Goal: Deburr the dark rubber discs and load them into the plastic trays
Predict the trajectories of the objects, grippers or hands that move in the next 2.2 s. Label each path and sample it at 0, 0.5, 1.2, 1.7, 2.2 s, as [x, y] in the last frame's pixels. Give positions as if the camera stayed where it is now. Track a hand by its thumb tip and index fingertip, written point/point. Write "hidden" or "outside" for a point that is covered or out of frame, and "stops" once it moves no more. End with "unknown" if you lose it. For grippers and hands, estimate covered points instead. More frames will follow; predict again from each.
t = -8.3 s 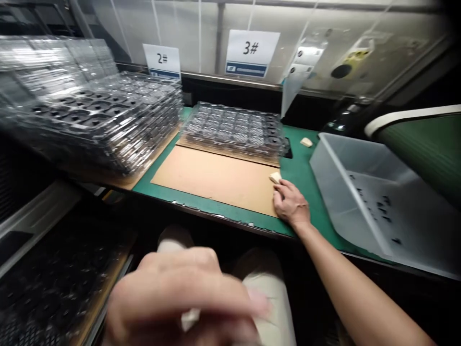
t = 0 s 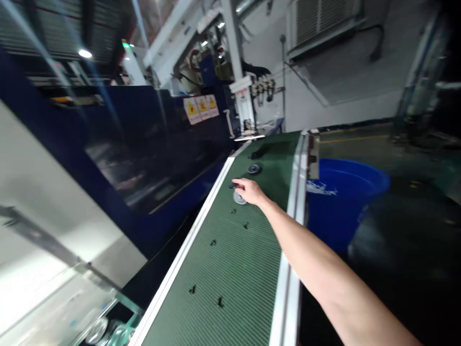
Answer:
dark rubber disc: [240, 197] [164, 298] hidden hidden hidden
dark rubber disc: [235, 185] [161, 268] hidden outside outside
right hand: [233, 186]/[235, 182] [161, 281]/[162, 262] unknown

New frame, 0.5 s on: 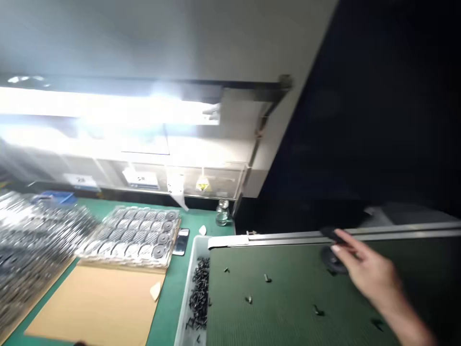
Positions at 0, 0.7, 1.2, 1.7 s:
dark rubber disc: hidden [83, 318] [93, 284] [90, 283]
dark rubber disc: hidden [98, 291] [107, 278] [107, 278]
dark rubber disc: [334, 259] [120, 285] [129, 286] [129, 286]
dark rubber disc: [332, 235] [133, 271] [143, 280] [142, 280]
right hand: [334, 245]/[335, 231] [129, 278]/[134, 270] [136, 289]/[141, 290] [120, 306]/[126, 307]

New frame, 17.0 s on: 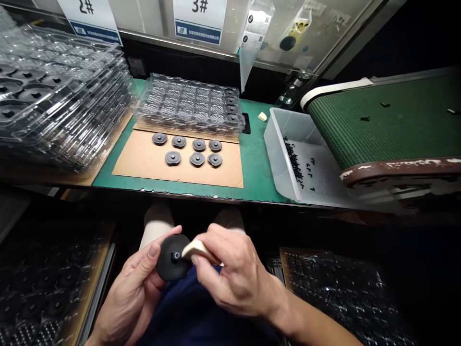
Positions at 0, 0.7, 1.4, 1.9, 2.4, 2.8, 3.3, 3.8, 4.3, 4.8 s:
cream sponge wedge: [197, 250] [189, 246] [184, 231] [161, 264] [173, 242] [173, 243] [156, 264] [155, 240] [155, 243] hidden
dark rubber disc: [174, 258] [176, 262] [165, 239] [164, 269] [166, 259] [156, 237] [161, 275] [152, 232] [156, 259] [157, 249]
left hand: [160, 240]/[173, 229] [165, 242]/[180, 233] [154, 241]/[158, 220] [158, 240]/[173, 240] [157, 242]/[168, 233] [148, 240]/[147, 219] [156, 246]/[169, 251] [154, 250]/[141, 221] [144, 263]/[152, 230] [151, 238]/[159, 226]
right hand: [200, 253]/[204, 263] [194, 252]/[189, 253] [184, 241]/[183, 246] [173, 256]/[163, 253] [179, 243]/[175, 245] [174, 239]/[181, 249] [167, 257]/[155, 257] [158, 245]/[164, 254] [161, 242]/[159, 237] [169, 245]/[173, 264]

